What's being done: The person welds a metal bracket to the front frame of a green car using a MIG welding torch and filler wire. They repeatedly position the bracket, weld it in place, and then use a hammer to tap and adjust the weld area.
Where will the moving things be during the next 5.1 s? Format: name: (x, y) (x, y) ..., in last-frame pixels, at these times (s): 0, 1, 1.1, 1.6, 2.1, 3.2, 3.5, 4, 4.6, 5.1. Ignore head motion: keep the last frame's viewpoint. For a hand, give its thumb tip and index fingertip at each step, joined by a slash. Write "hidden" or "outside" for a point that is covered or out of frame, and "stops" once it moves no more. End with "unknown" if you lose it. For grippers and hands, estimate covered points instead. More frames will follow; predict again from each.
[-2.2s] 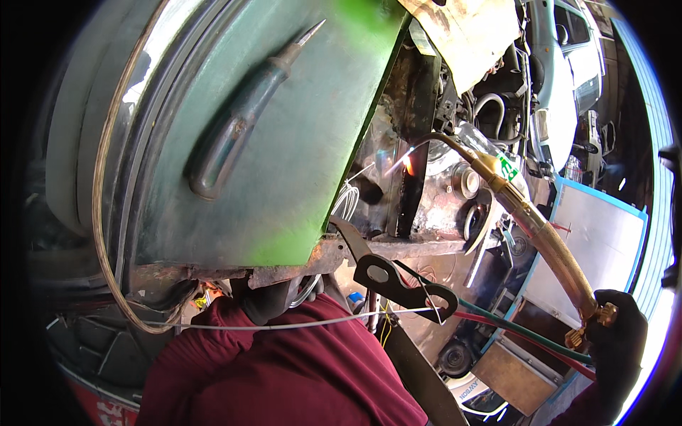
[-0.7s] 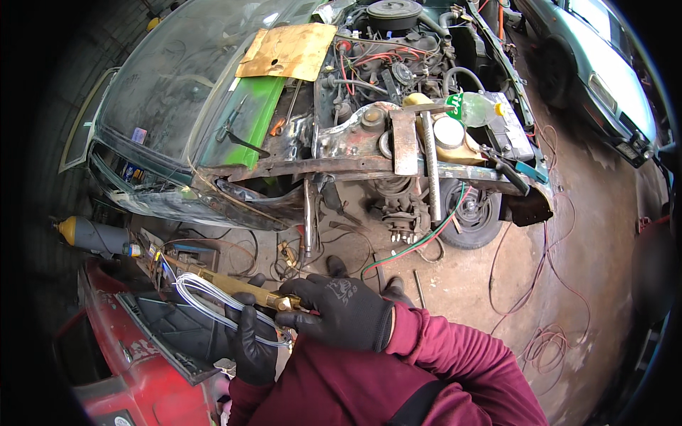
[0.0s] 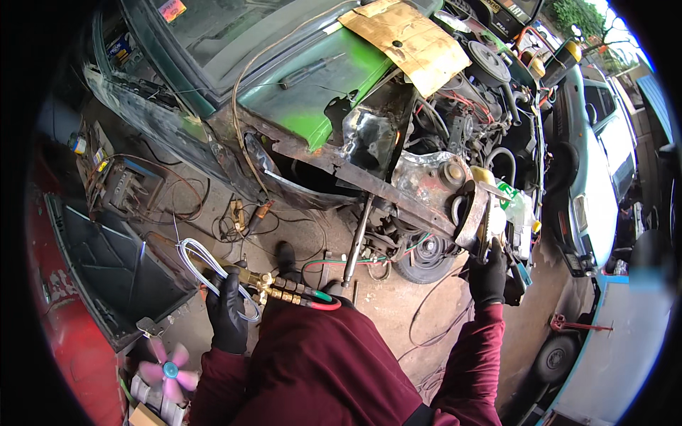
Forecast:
brass gas welding torch: (232, 272) (213, 247) (213, 248) (215, 251) (219, 246) (216, 245) (216, 246) (216, 247) stops
coil of silver filler wire: (216, 277) (208, 258) (209, 259) (211, 262) (215, 257) (213, 256) (213, 256) (212, 258) (215, 259) (219, 258)
hammer with metal handle: (487, 222) (429, 137) (427, 129) (427, 126) (435, 135) (428, 125) (427, 123) (423, 121) (430, 136) (436, 131)
left hand: (229, 278)/(233, 271) (221, 257)/(223, 262) (221, 259)/(224, 261) (229, 270)/(230, 256) (227, 257)/(234, 254) (226, 257)/(231, 254) (226, 258)/(231, 255) (223, 260)/(230, 255) (226, 260)/(232, 256) (232, 259)/(236, 258)
right hand: (474, 259)/(492, 241) (448, 162)/(438, 140) (446, 157)/(434, 132) (448, 154)/(434, 127) (462, 160)/(447, 135) (454, 152)/(438, 126) (448, 154)/(436, 126) (447, 145)/(434, 119) (448, 156)/(438, 135) (460, 155)/(451, 133)

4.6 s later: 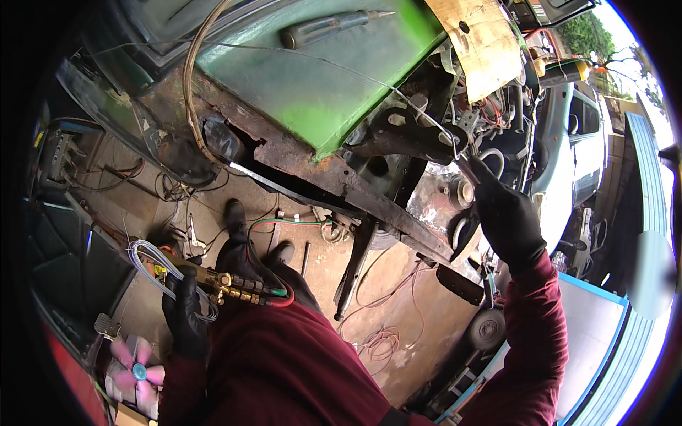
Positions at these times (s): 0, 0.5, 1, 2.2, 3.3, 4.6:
brass gas welding torch: (168, 261) (175, 260) (178, 263) (174, 277) (172, 308) (286, 375)
coil of silver filler wire: (170, 278) (176, 276) (162, 269) (170, 292) (162, 320) (297, 370)
hammer with metal handle: (459, 157) (469, 154) (481, 214) (445, 193) (453, 236) (471, 265)
left hand: (184, 280)/(189, 269) (191, 277)/(195, 271) (178, 272)/(178, 261) (184, 285)/(186, 279) (180, 320)/(175, 298) (331, 371)/(322, 345)
right hand: (476, 192)/(470, 161) (490, 197)/(487, 167) (474, 246)/(468, 221) (437, 229)/(432, 197) (438, 281)/(458, 253) (388, 364)/(383, 317)

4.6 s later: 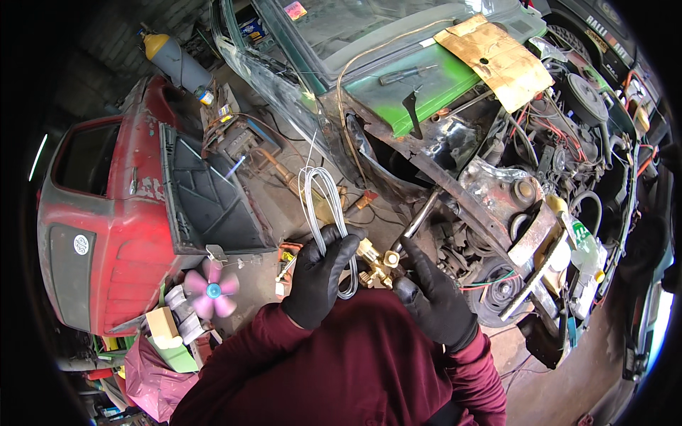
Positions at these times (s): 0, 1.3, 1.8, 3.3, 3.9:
brass gas welding torch: (320, 210) (588, 263) (587, 243) (520, 184) (517, 176)
coil of silver filler wire: (328, 226) (388, 200) (430, 181) (454, 198) (456, 202)
left hand: (348, 242)/(357, 234) (370, 193)/(380, 207) (390, 205)/(410, 192) (403, 215)/(419, 202) (402, 223)/(420, 212)
right hand: (398, 284)/(410, 236) (570, 384)/(579, 378) (570, 360)/(594, 341) (533, 203)/(551, 183) (528, 189)/(546, 170)

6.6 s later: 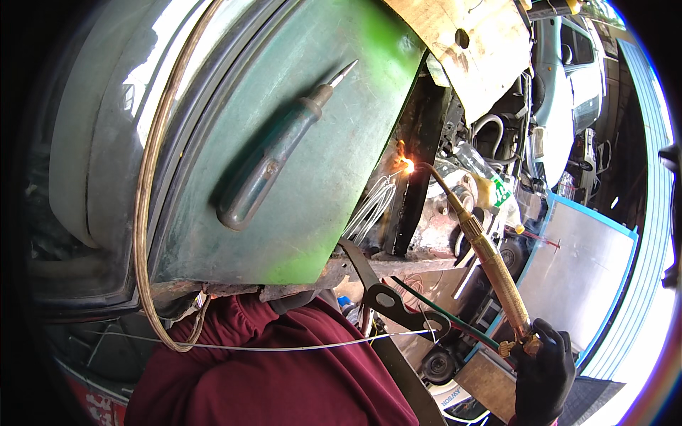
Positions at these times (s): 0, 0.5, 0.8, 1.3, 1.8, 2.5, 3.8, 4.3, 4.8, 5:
brass gas welding torch: (481, 243) (480, 244) (480, 244) (520, 239) (511, 257) (478, 279) (485, 302) (466, 301) (462, 306) (462, 306)
coil of silver filler wire: hidden hidden hidden (342, 220) (291, 286) (302, 286) (327, 293) (319, 296) (327, 289) (329, 287)
right hand: (520, 346)/(535, 324) (520, 354)/(540, 324) (521, 346)/(538, 324) (531, 361)/(545, 339) (504, 366)/(516, 352) (464, 365)/(468, 348) (490, 402)/(506, 385) (487, 395)/(506, 374) stops

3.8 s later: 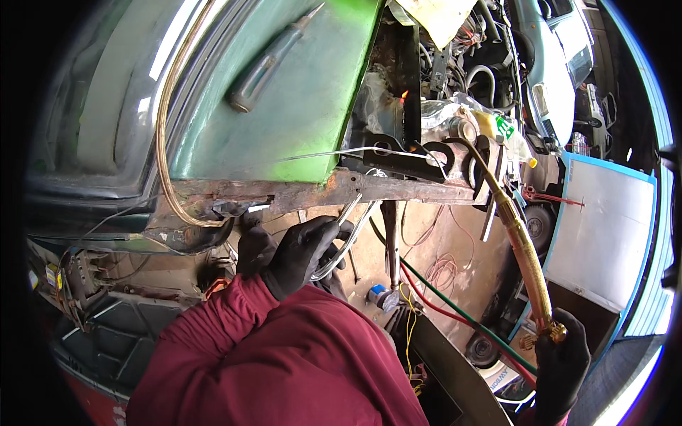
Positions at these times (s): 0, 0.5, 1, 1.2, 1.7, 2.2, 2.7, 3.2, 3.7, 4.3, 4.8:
brass gas welding torch: (511, 222) (488, 210) (485, 213) (485, 213) (487, 213) (487, 213) (488, 211) (488, 211) (487, 211) (487, 211) (518, 220)
coil of silver filler wire: (346, 232) (337, 231) (345, 226) (347, 224) (349, 222) (349, 222) (349, 220) (348, 221) (347, 221) (345, 221) (318, 227)
left hand: (333, 229)/(346, 233) (329, 240)/(340, 232) (336, 235)/(346, 230) (338, 229)/(348, 228) (342, 222)/(353, 224) (343, 229)/(353, 224) (342, 224)/(352, 224) (341, 222)/(351, 224) (341, 225)/(350, 222) (339, 228)/(346, 222) (308, 254)/(314, 247)
right hand: (543, 338)/(556, 313) (539, 318)/(553, 286) (537, 319)/(551, 288) (537, 318)/(553, 286) (545, 319)/(558, 283) (547, 319)/(560, 284) (549, 319)/(562, 281) (549, 319)/(562, 281) (546, 319)/(560, 282) (548, 319)/(560, 280) (539, 337)/(553, 308)

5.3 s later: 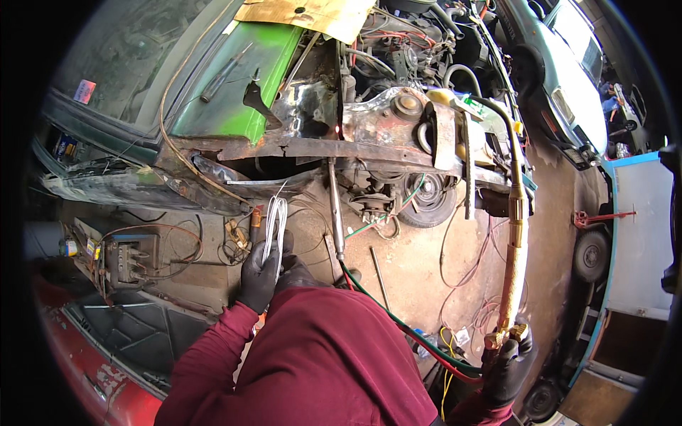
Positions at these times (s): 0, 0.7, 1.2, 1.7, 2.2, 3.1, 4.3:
brass gas welding torch: (518, 213) (541, 215) (508, 184) (292, 274) (241, 334) (241, 288) (244, 285)
coil of silver filler wire: (274, 234) (269, 257) (276, 245) (287, 303) (229, 330) (233, 283) (239, 279)
hammer with metal handle: (470, 158) (470, 158) (470, 158) (470, 158) (470, 158) (482, 82) (353, 98)
left hand: (276, 254)/(279, 246) (273, 281)/(273, 268) (282, 279)/(288, 272) (304, 331)/(296, 287) (241, 348)/(241, 332) (237, 292)/(235, 284) (243, 285)/(245, 280)
right hand: (515, 342)/(501, 319) (513, 305)/(512, 293) (534, 293)/(527, 267) (377, 307)/(364, 271) (454, 199)/(473, 159) (481, 129)/(478, 109) (386, 95)/(351, 85)

